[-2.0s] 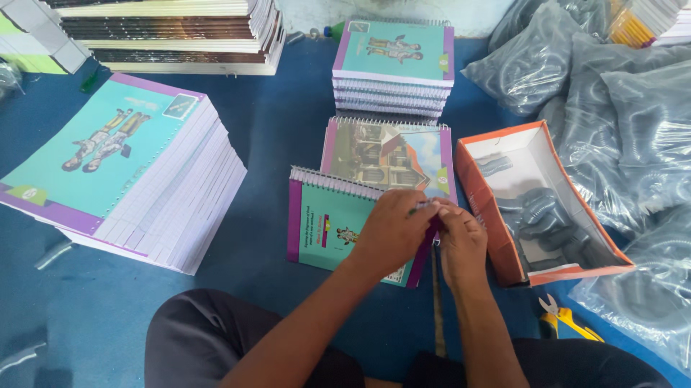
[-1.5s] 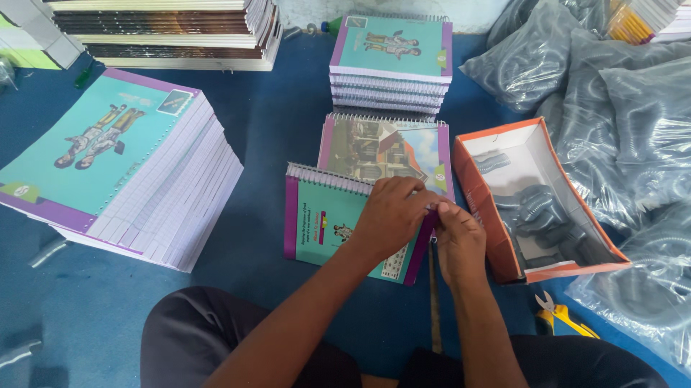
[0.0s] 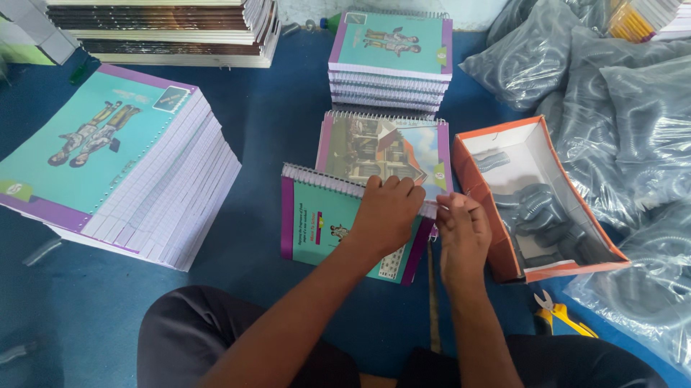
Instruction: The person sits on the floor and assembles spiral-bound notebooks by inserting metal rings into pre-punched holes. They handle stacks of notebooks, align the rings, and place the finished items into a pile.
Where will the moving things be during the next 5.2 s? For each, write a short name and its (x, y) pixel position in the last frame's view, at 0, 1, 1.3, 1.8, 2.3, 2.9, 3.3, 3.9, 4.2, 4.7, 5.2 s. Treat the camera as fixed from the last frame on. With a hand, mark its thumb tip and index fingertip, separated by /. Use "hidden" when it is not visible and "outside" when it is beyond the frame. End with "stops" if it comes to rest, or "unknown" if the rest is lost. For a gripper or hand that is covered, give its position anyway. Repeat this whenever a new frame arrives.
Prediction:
teal spiral-bound notebook: (343, 226) (391, 278) (388, 247) (365, 226) (367, 229) (374, 227) (366, 219) stops
left hand: (404, 211)/(415, 200) (372, 327)/(369, 320) (340, 274)/(339, 276) (287, 215)/(308, 216) (347, 220)/(344, 179) (417, 208)/(408, 186) (437, 210)/(430, 187) (438, 210)/(439, 180) (446, 203)/(453, 189) (452, 193)/(451, 194) (451, 198)/(450, 197)
right hand: (462, 202)/(453, 197) (435, 230)/(415, 198) (437, 223)/(438, 206) (409, 226)/(416, 215) (407, 234)/(414, 220) (413, 228)/(422, 209) (437, 220)/(448, 198) (456, 203)/(449, 197) (457, 204)/(449, 199) (458, 204)/(448, 198) (457, 204)/(450, 203)

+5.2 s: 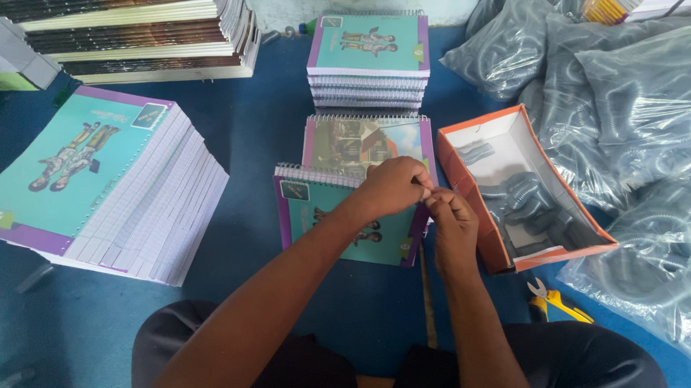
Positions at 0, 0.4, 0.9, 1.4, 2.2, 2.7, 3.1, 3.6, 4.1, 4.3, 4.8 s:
left hand: (427, 194)/(427, 193) (426, 190)/(426, 192) (426, 210)/(435, 196) (426, 200)/(432, 192) (421, 209)/(424, 174) (423, 207)/(421, 173) (376, 192)/(392, 161) (299, 209)/(295, 183) (302, 221)/(292, 204) (304, 226)/(294, 208) (301, 232)/(294, 210)
right hand: (433, 200)/(427, 199) (433, 197)/(429, 198) (440, 199)/(435, 194) (438, 198)/(434, 195) (438, 191)/(436, 200) (437, 192)/(434, 191) (412, 212)/(417, 192) (409, 214)/(416, 193) (410, 218)/(418, 200) (407, 233)/(407, 220) (376, 208)/(388, 165)

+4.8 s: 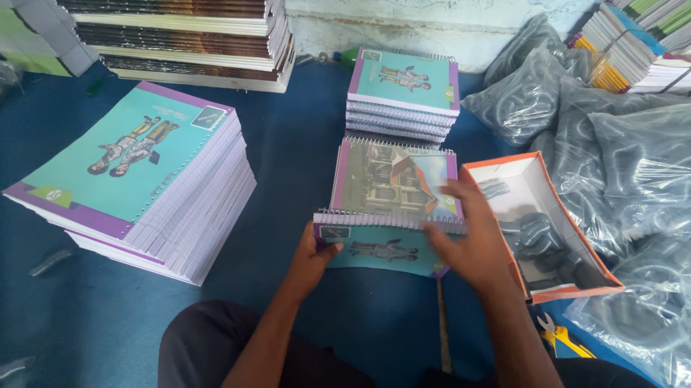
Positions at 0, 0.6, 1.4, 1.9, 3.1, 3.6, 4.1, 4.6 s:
teal spiral-bound notebook: (384, 245) (386, 245) (407, 231) (404, 239) (407, 226) (401, 244) (399, 243) (398, 238)
left hand: (340, 245)/(335, 223) (340, 243)/(333, 226) (366, 236)/(365, 215) (363, 247)/(354, 219) (348, 240)/(348, 225) (344, 242)/(341, 220) (339, 245)/(338, 229) (335, 242)/(333, 231)
right hand: (430, 228)/(447, 190) (370, 235)/(363, 219) (445, 240)/(448, 217) (454, 238)/(458, 216) (468, 241)/(462, 232) (447, 264)/(451, 246) (453, 264)/(452, 244) (454, 264)/(453, 249)

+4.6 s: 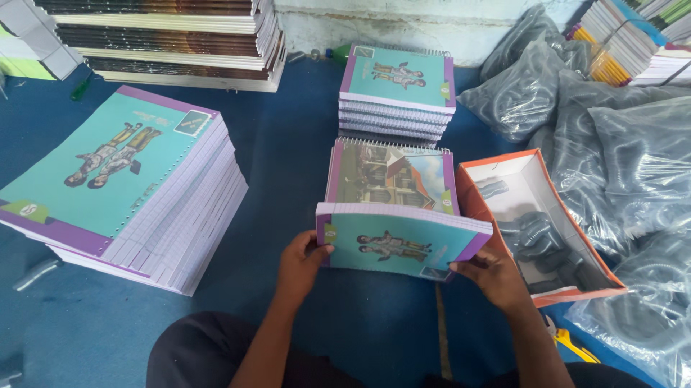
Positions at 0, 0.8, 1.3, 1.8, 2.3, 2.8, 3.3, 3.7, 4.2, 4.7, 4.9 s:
teal spiral-bound notebook: (395, 241) (402, 172) (406, 77) (406, 59) (400, 68) (400, 67) (399, 68) (398, 66) (391, 65) stops
left hand: (330, 247)/(328, 236) (339, 157)/(341, 154) (355, 65)/(351, 70) (359, 49)/(347, 48) (355, 61)/(348, 63) (354, 63)/(347, 69) (354, 61)/(342, 67) (345, 55)/(329, 55) (344, 111)/(340, 104) (368, 201)/(367, 189) (372, 204)/(369, 186)
right hand: (454, 267)/(452, 251) (469, 182)/(462, 184) (463, 85)/(459, 89) (453, 62)/(452, 71) (446, 78)/(446, 83) (444, 77)/(448, 90) (442, 77)/(445, 86) (452, 70)/(451, 89) (446, 99)/(450, 101) (403, 185)/(406, 178) (406, 191)/(409, 182)

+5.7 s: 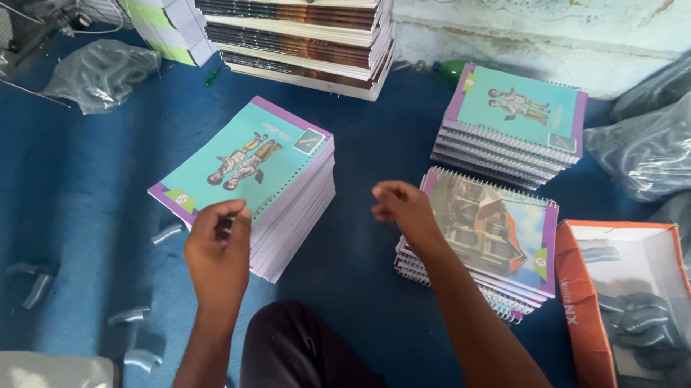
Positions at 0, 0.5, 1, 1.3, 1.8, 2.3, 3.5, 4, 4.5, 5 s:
teal unbound punched notebook: (244, 165) (244, 165) (244, 165) (244, 165) (244, 165) (244, 165) (245, 166) (259, 181) (265, 182) (294, 193)
left hand: (249, 215)/(243, 205) (319, 159)/(306, 130) (318, 154)/(307, 136) (318, 156)/(307, 136) (316, 156)/(306, 138) (317, 155)/(305, 138) (249, 167)/(228, 149) (189, 234)/(191, 236) (198, 234)/(191, 231) (209, 245)/(187, 226)
right hand: (379, 190)/(378, 188) (339, 144)/(341, 142) (333, 144)/(331, 143) (332, 145)/(332, 144) (331, 146)/(332, 144) (330, 147)/(331, 143) (312, 133)/(316, 138) (332, 166)/(327, 168) (317, 157)/(324, 156) (351, 177)/(351, 168)

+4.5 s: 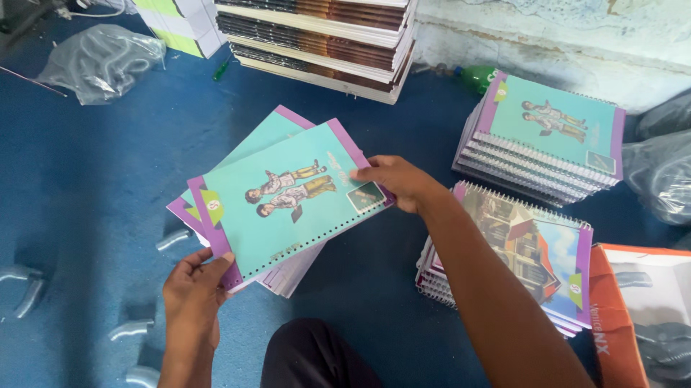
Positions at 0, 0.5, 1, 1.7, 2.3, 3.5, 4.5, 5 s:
teal unbound punched notebook: (288, 195) (323, 210) (511, 269) (579, 244) (569, 237) (571, 232) (642, 220) (620, 224)
left hand: (224, 257)/(214, 250) (240, 272)/(213, 248) (423, 284)/(428, 275) (496, 229)/(498, 215) (498, 223)/(489, 212) (503, 225)/(494, 215) (571, 208)/(551, 190) (562, 212)/(538, 188)
right hand: (353, 174)/(355, 171) (392, 200)/(386, 186) (587, 276)/(562, 256) (612, 283)/(614, 267) (623, 269)/(623, 249) (570, 226)/(572, 192) (654, 233)/(651, 217) (626, 240)/(623, 229)

